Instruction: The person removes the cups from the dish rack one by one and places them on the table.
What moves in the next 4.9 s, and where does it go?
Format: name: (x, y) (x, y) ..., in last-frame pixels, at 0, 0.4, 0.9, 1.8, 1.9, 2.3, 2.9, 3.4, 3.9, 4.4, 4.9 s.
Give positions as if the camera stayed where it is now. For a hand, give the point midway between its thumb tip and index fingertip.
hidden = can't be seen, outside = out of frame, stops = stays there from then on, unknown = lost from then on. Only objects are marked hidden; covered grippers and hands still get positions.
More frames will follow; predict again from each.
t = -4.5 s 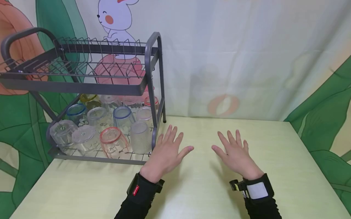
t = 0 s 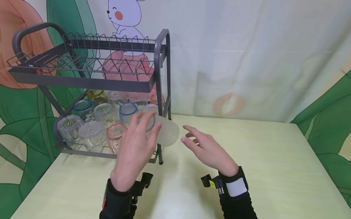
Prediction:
frosted textured cup: (163, 130) (168, 130) (170, 130) (176, 125) (178, 125) (181, 123) (189, 125) (190, 126) (193, 124) (195, 126) (197, 121)
left hand: (157, 118) (159, 118) (159, 117) (161, 113) (162, 113) (164, 113) (171, 118) (167, 123) (149, 120) (133, 121) (130, 125)
right hand: (177, 130) (178, 129) (179, 127) (185, 118) (184, 117) (185, 114) (193, 114) (193, 116) (195, 115) (193, 116) (191, 112)

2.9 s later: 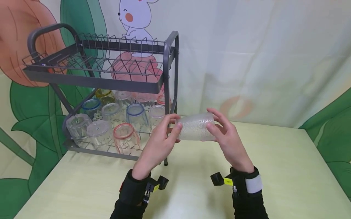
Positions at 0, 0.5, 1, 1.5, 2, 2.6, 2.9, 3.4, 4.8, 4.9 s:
frosted textured cup: (196, 127) (197, 128) (200, 126) (201, 128) (203, 124) (194, 120) (192, 123) (191, 122) stops
pink transparent cup: (127, 139) (127, 139) (127, 139) (127, 139) (128, 139) (128, 138) (132, 139) (133, 138) (136, 140) (138, 140)
left hand: (178, 120) (174, 124) (155, 121) (140, 121) (136, 125) (135, 127) (137, 128) stops
right hand: (200, 116) (200, 118) (201, 117) (199, 119) (197, 114) (185, 112) (183, 115) stops

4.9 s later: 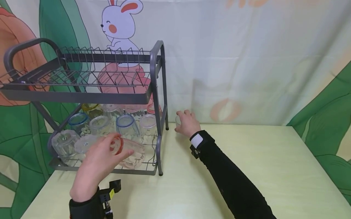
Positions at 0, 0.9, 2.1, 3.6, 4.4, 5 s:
pink transparent cup: (129, 151) (144, 150) (175, 148) (189, 144) (199, 139) (207, 131)
left hand: (129, 138) (141, 138) (164, 140) (176, 140) (170, 139) (157, 144)
right hand: (172, 120) (179, 122) (205, 132) (196, 138) (204, 134) (206, 124)

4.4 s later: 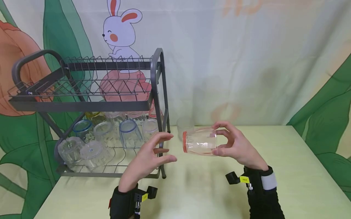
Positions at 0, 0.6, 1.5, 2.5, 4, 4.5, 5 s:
pink transparent cup: (200, 142) (207, 133) (214, 126) (216, 128) (205, 130) (206, 131) (209, 129)
left hand: (171, 142) (159, 147) (119, 143) (111, 148) stops
right hand: (204, 136) (206, 126) (203, 121) (203, 121) (195, 123) (195, 123) (196, 119)

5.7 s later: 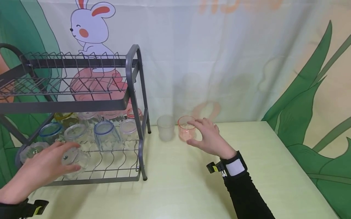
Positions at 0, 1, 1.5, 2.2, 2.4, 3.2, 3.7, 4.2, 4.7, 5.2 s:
clear faceted cup: (77, 162) (106, 156) (136, 158) (171, 143) (176, 142) (183, 141) (183, 142) (184, 143) (187, 142) (192, 139)
left hand: (88, 151) (114, 144) (131, 144) (158, 134) (163, 134) (170, 133) (170, 134) (172, 137) (161, 143) (136, 132)
right hand: (183, 129) (186, 138) (190, 139) (192, 137) (191, 137) (186, 136) (186, 137) (187, 138) (190, 136) (193, 133)

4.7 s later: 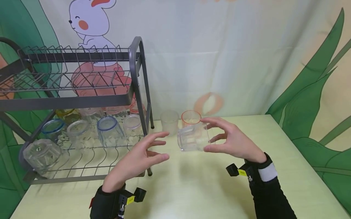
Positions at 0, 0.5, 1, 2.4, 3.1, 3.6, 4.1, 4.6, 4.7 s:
clear faceted cup: (193, 137) (198, 135) (200, 135) (210, 122) stops
left hand: (166, 139) (140, 128) (135, 121) (145, 123) (144, 123) (144, 122) (139, 125) (136, 126) (135, 127)
right hand: (195, 131) (198, 129) (199, 128) (198, 116) (196, 116) (196, 116) (198, 110) (204, 110) (208, 110)

